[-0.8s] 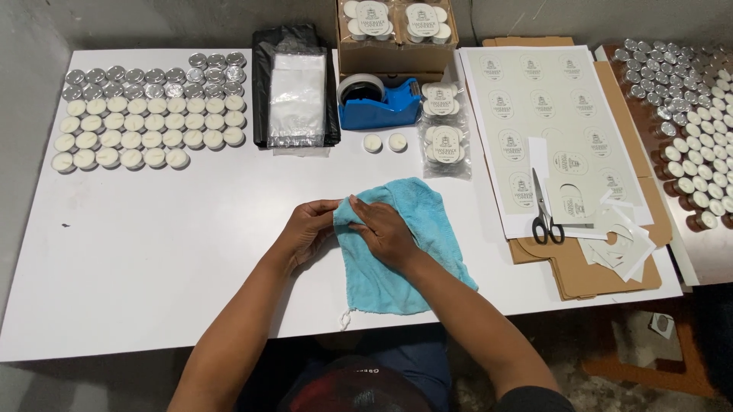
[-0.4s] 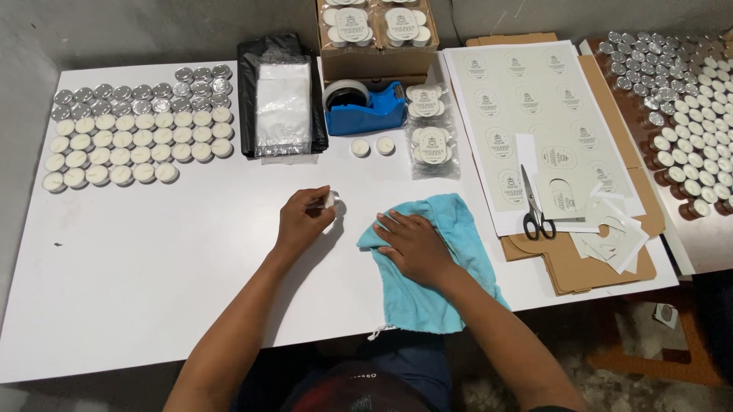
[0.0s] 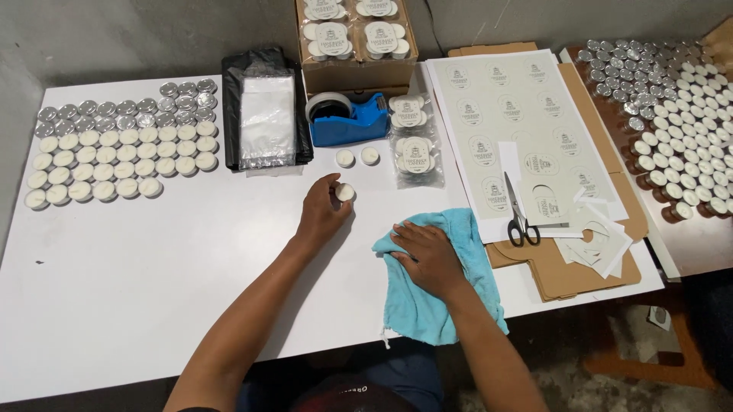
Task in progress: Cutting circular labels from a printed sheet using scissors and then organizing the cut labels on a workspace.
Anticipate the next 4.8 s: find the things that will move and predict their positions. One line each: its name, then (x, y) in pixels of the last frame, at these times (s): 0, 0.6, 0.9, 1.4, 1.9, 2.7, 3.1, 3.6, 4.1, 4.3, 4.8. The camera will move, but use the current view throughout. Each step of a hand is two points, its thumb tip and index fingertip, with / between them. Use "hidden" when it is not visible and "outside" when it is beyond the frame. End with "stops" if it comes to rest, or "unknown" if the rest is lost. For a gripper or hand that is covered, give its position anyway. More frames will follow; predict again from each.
light blue cloth: (441, 277) (444, 272) (444, 272) (436, 270) (435, 271) (430, 274) (429, 277) (404, 279) (374, 275) stops
white tealight candle: (345, 192) (376, 173) stops
white tealight candle: (150, 188) (150, 188) (150, 188) (150, 188) (150, 188) (163, 192) (191, 203) (280, 219) hidden hidden hidden
left hand: (345, 202)/(336, 176) (377, 184)/(366, 156) (366, 192)/(356, 169) (261, 212)/(244, 197) (173, 204)/(144, 194) (170, 194)/(152, 188) (203, 205)/(184, 199) (283, 233)/(276, 218) (316, 249)/(315, 237) stops
right hand: (392, 254)/(389, 238) (399, 245)/(398, 232) (398, 245)/(397, 232) (397, 241)/(395, 227) (400, 242)/(396, 226) (399, 246)/(397, 232) (386, 252)/(385, 238) (354, 245)/(350, 237) (312, 256)/(309, 233) (314, 258)/(308, 243) (316, 253)/(310, 241)

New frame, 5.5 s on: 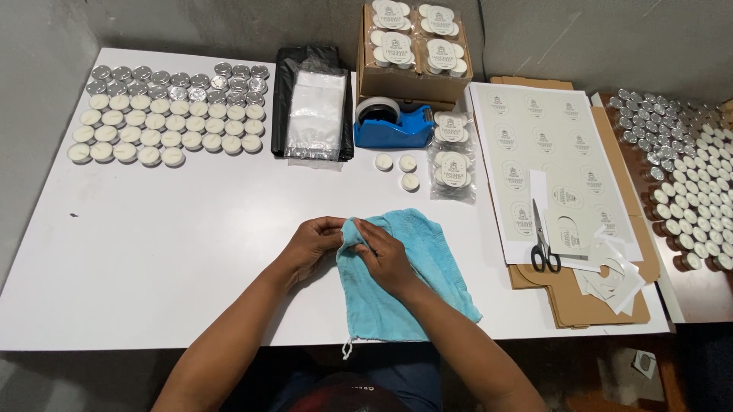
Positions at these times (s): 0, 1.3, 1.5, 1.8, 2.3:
light blue cloth: (407, 275) (458, 288) stops
white tealight candle: hidden (372, 191) (382, 182) (389, 180) (391, 182)
left hand: (354, 238)/(352, 224) (375, 200)/(368, 180) (386, 191)/(375, 163) (393, 190)/(379, 158) (370, 191)/(361, 172)
right hand: (357, 244)/(354, 221) (419, 255)/(416, 236) (421, 253)/(415, 237) stops

